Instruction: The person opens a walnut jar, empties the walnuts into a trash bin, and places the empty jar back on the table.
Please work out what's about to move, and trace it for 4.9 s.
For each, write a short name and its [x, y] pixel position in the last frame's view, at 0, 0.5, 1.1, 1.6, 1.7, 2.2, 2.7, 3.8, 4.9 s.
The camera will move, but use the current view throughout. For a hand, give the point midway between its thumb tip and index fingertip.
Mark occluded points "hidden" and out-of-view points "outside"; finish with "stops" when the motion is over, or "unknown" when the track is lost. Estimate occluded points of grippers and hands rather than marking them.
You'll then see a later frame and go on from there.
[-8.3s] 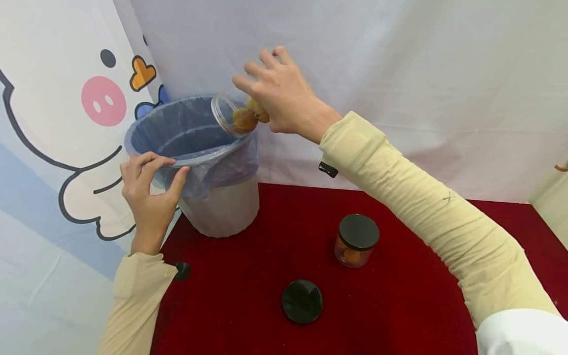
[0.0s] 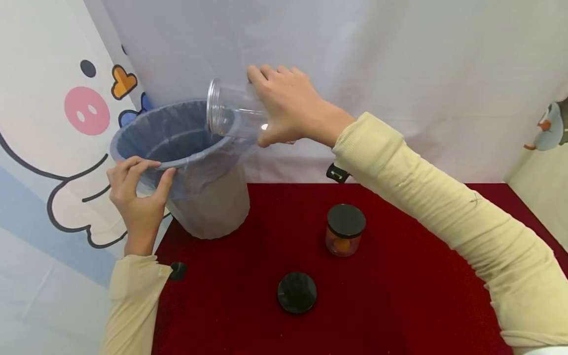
large clear plastic jar: [247, 111] [268, 122] [284, 136] [295, 148] [296, 149] [299, 155] [304, 161] [319, 181] [333, 204]
right hand: [258, 117] [273, 129] [285, 139] [295, 151] [297, 152] [298, 158] [304, 166] [319, 184] [334, 208]

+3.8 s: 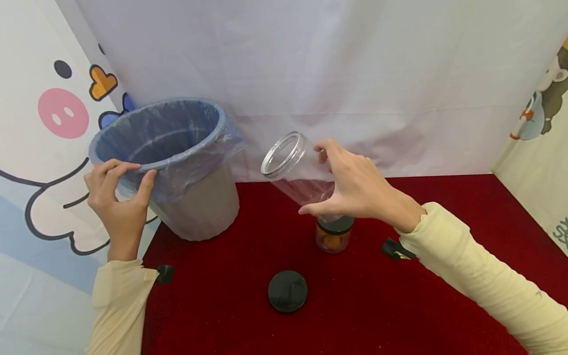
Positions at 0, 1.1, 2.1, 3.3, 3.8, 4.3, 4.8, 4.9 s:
large clear plastic jar: [303, 177] [317, 200] [334, 218] [340, 264] [340, 274] [345, 278] [342, 282] [341, 284]
right hand: [303, 181] [318, 205] [330, 225] [332, 262] [334, 269] [335, 275] stops

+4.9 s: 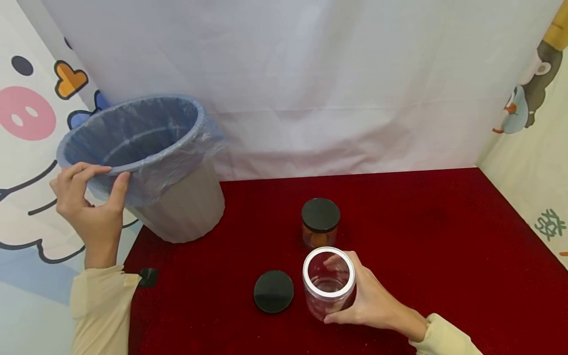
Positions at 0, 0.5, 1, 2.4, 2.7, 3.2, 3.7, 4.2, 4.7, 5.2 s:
left hand: [123, 169] [123, 170] [122, 170] [166, 179] [182, 182] [203, 187] [215, 189] [232, 191] [248, 195] [257, 199]
right hand: [320, 280] [319, 284] [319, 284] [348, 256] [349, 246] [343, 236] [331, 231] [320, 226] [313, 225] [313, 224]

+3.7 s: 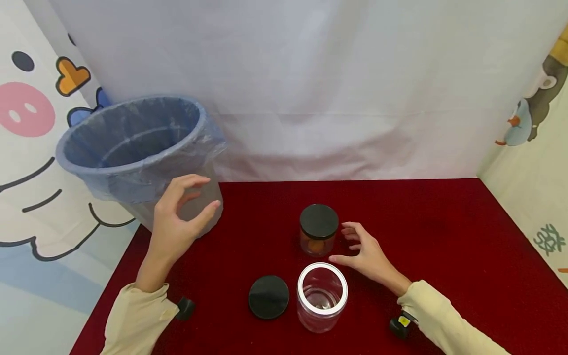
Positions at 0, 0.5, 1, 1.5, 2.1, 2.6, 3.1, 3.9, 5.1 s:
small clear jar of round brown items: [318, 236] [318, 236] [319, 234] [318, 233] [322, 227] [321, 222] [318, 223] [312, 225] [312, 225]
black screw lid: [319, 220] [319, 220] [319, 220] [312, 223] [313, 220] [309, 216] [304, 218] [295, 223] [295, 224]
left hand: [213, 193] [230, 195] [246, 199] [256, 204] [273, 210] [281, 213] [289, 215] [297, 221] [290, 209]
right hand: [329, 237] [318, 231] [311, 230] [311, 229] [314, 226] [313, 221] [310, 220] [305, 223] [306, 221]

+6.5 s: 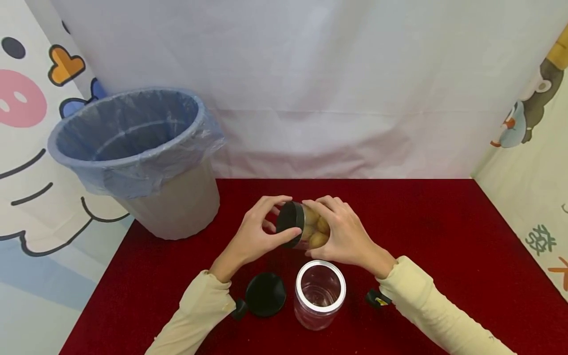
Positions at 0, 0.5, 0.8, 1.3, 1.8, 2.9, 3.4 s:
left hand: [291, 213] [289, 222] [288, 231] [291, 230] [293, 221] [288, 224] [290, 230]

